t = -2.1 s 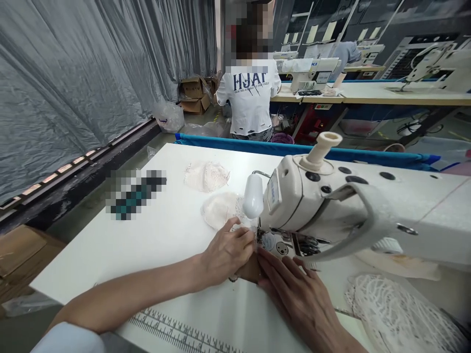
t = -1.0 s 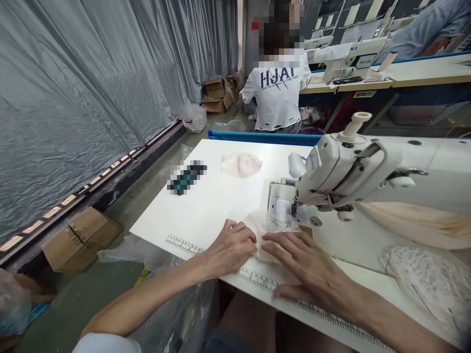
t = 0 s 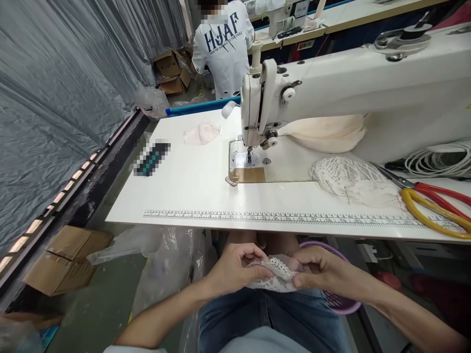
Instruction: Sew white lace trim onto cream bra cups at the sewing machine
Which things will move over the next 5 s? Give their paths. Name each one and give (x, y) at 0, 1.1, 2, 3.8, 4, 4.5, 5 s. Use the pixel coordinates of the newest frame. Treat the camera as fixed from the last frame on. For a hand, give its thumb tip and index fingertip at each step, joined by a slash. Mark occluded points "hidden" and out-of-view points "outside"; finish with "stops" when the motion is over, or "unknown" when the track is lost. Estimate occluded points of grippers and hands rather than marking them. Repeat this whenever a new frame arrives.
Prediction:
cream bra cup with white lace trim: (277, 274) (268, 274) (267, 285) (279, 183) (274, 184) (270, 189) (269, 187)
left hand: (277, 276)/(269, 265) (266, 279)/(259, 268) (264, 295)/(259, 289) (261, 191)/(261, 191) (260, 192)/(261, 191) (244, 186)/(259, 192) (238, 188)/(260, 188)
right hand: (289, 283)/(293, 286) (283, 286)/(283, 287) (288, 298)/(283, 297) (283, 196)/(289, 195) (270, 168)/(264, 172) (265, 175)/(261, 182) (264, 172)/(259, 177)

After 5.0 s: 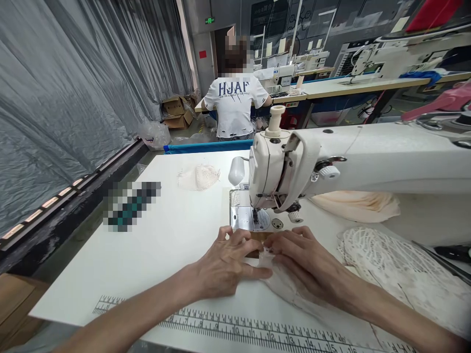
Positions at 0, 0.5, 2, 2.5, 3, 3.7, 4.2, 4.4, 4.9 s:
cream bra cup with white lace trim: (288, 279) (287, 277) (291, 274) (287, 277) (285, 279) (280, 234) (278, 230) (273, 224) (273, 223)
right hand: (279, 253)/(273, 259) (282, 260)/(272, 264) (268, 233)/(269, 241) (271, 234)/(264, 226) (275, 281)/(277, 255) (267, 226)/(261, 218) (266, 256)/(258, 228) (269, 248)/(261, 243) (274, 248)/(259, 242)

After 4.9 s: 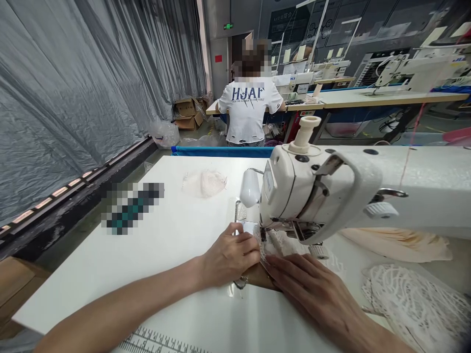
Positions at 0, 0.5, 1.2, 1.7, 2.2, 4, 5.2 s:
cream bra cup with white lace trim: (284, 247) (285, 244) (284, 243) (286, 244) (278, 242) hidden outside
left hand: (252, 249)/(258, 258) (253, 254)/(267, 253) (253, 251)/(266, 250) (249, 249)/(266, 248) (241, 246)/(266, 237) unknown
right hand: (285, 280)/(266, 268) (274, 297)/(268, 262) (277, 298)/(271, 262) (276, 292)/(273, 264) (273, 258)/(277, 245) unknown

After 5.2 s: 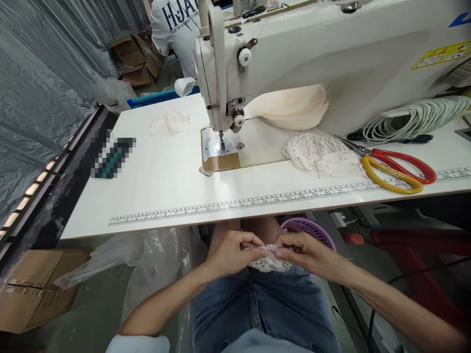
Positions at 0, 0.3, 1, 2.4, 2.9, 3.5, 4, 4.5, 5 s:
cream bra cup with white lace trim: (268, 259) (262, 259) (267, 261) hidden (206, 176) (209, 166) (217, 166) (217, 165) (210, 155)
left hand: (269, 252)/(265, 252) (259, 253)/(250, 253) (269, 264)/(263, 258) unknown
right hand: (273, 257)/(278, 264) (281, 271)/(282, 276) (266, 258)/(273, 263) unknown

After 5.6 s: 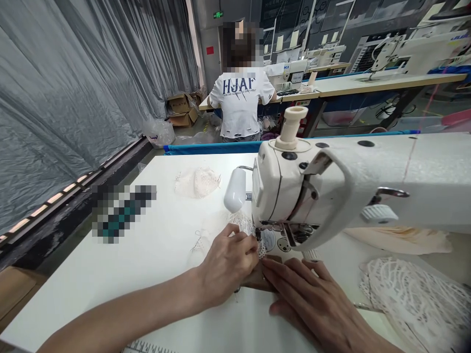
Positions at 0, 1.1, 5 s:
left hand: (255, 257)/(257, 262) (246, 218)/(247, 219) unknown
right hand: (270, 298)/(261, 271) (272, 287)/(261, 266) unknown

